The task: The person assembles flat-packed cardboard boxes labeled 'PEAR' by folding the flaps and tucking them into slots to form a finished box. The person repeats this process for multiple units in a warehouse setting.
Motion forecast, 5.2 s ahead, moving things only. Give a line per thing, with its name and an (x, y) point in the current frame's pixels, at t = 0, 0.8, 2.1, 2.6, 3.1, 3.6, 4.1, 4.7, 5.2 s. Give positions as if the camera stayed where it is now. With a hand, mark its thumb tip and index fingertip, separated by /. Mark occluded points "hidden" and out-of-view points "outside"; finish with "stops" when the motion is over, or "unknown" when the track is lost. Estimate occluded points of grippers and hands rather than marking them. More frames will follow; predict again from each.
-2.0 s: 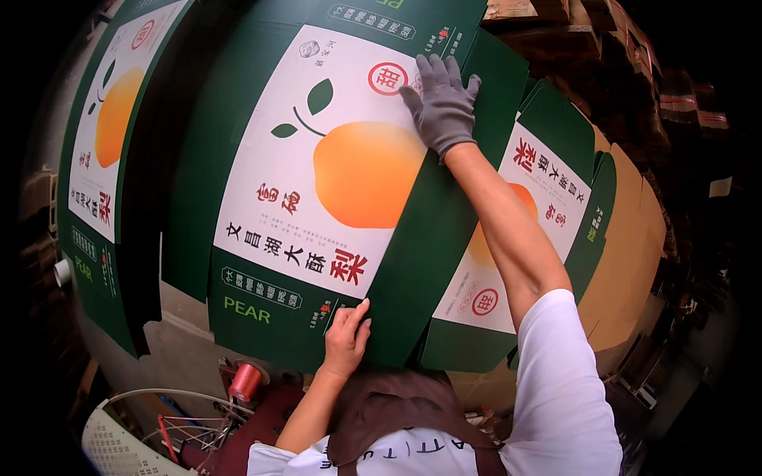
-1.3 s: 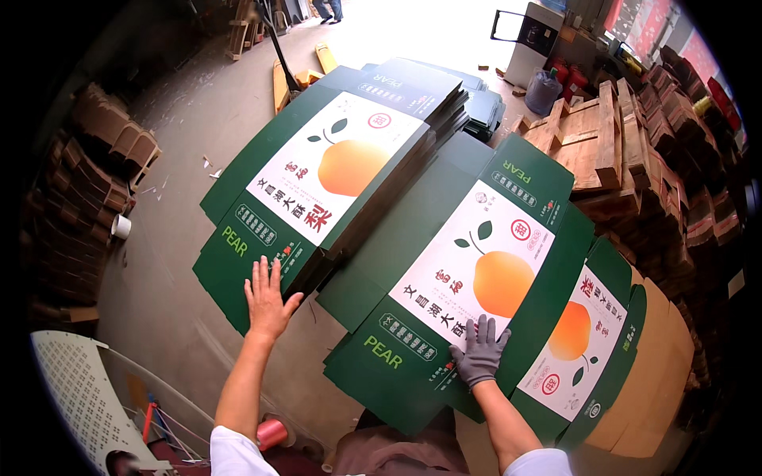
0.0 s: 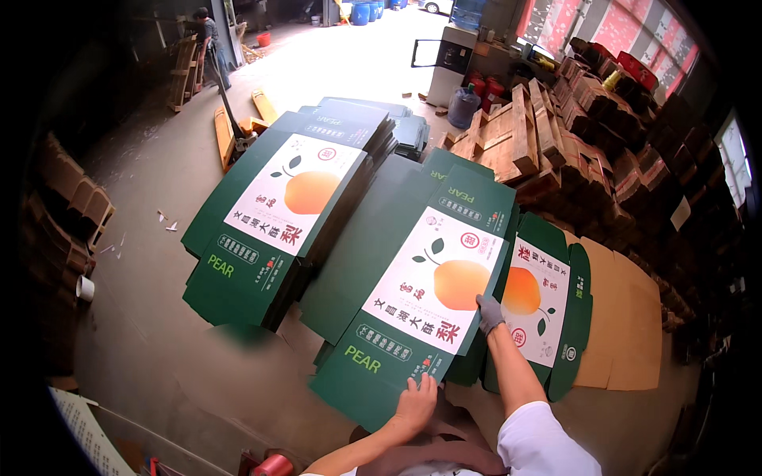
green PEAR-printed box sheet: (431, 276) (420, 257) stops
green box sheet with rounded flaps and brown back: (619, 321) (595, 323) hidden (597, 262) (532, 299) (527, 322) (521, 314) (537, 328) (550, 314)
left hand: (426, 396)/(428, 379) (460, 370)/(467, 350) (488, 348)/(487, 336) (500, 340)/(495, 338) (463, 346)/(462, 346) (475, 383)/(470, 382) (456, 370)/(453, 369) (446, 365)/(442, 357) (448, 359)/(448, 339)
right hand: (475, 295)/(473, 292) (582, 359)/(582, 362) unknown

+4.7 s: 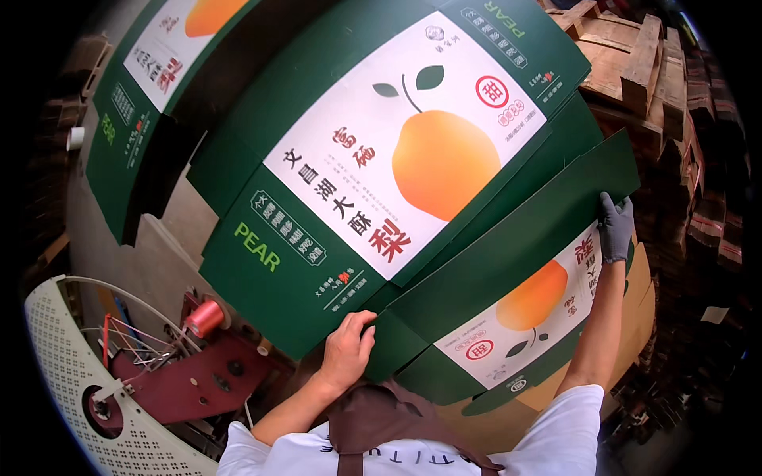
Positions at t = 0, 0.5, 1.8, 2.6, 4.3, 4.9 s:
green box sheet with rounded flaps and brown back: (530, 303) (540, 293) (544, 291) (537, 287) (536, 279) (541, 280)
left hand: (372, 328)/(372, 316) (380, 322)/(391, 298) (382, 318)/(395, 293) (380, 321)/(389, 297) stops
right hand: (607, 194)/(615, 188) (617, 177)/(621, 175) (612, 168)/(614, 167) (602, 168)/(612, 164) (574, 160)/(596, 150) (420, 220)/(442, 178)

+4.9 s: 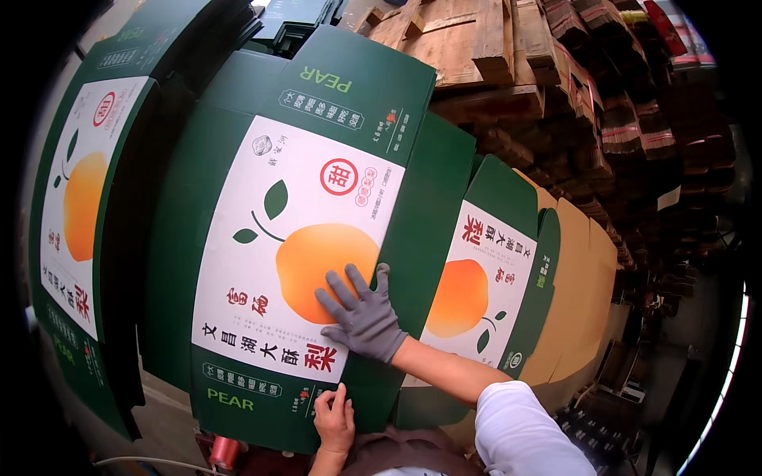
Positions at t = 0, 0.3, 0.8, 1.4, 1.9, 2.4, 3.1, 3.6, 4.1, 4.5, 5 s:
green PEAR-printed box sheet: (77, 202) (77, 202) (77, 202) (69, 217) (99, 277) (308, 321) (288, 255) stops
green box sheet with rounded flaps and brown back: (577, 286) (577, 286) (577, 286) (577, 286) (577, 286) (577, 286) (577, 286) (566, 295) (565, 306) (646, 365) (500, 350)
left hand: (347, 403)/(342, 387) (352, 411)/(346, 395) (351, 397)/(347, 382) (136, 374)/(99, 360) (188, 425)/(165, 405) (343, 448)/(339, 435) (296, 416)/(295, 394) (332, 388)/(315, 365) (319, 383)/(311, 362) (349, 383)/(337, 363) (367, 390)/(368, 387)
right hand: (330, 326)/(326, 285) (358, 188)/(366, 148) (344, 216)/(362, 178) (301, 353)/(303, 315) (289, 335)/(297, 297) (397, 306)/(392, 292) (456, 312)/(455, 299) (553, 357)/(555, 360) (588, 366)/(586, 367) (656, 446)/(657, 443) (378, 412)/(387, 397)

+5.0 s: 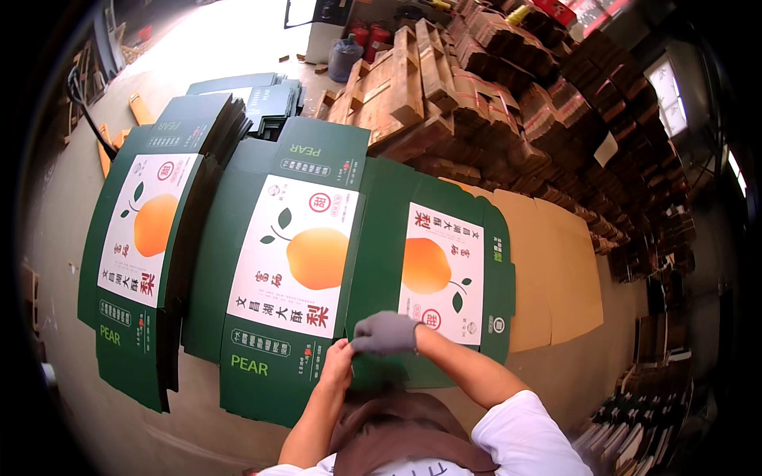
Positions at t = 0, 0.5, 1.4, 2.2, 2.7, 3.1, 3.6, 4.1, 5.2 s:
green box sheet with rounded flaps and brown back: (435, 271) (423, 278) (423, 284) (430, 283) (430, 282) (431, 281) (413, 275) stops
left hand: (360, 340)/(362, 342) (362, 384)/(360, 383) (353, 375)/(342, 358) (354, 374)/(345, 348) (354, 372)/(345, 347) (355, 373)/(346, 348) stops
right hand: (361, 335)/(370, 333) (399, 191)/(413, 185) (419, 185)/(422, 183) (424, 181)/(424, 179) (423, 182)/(424, 181) (428, 183)/(424, 179) (411, 193)/(418, 190) stops

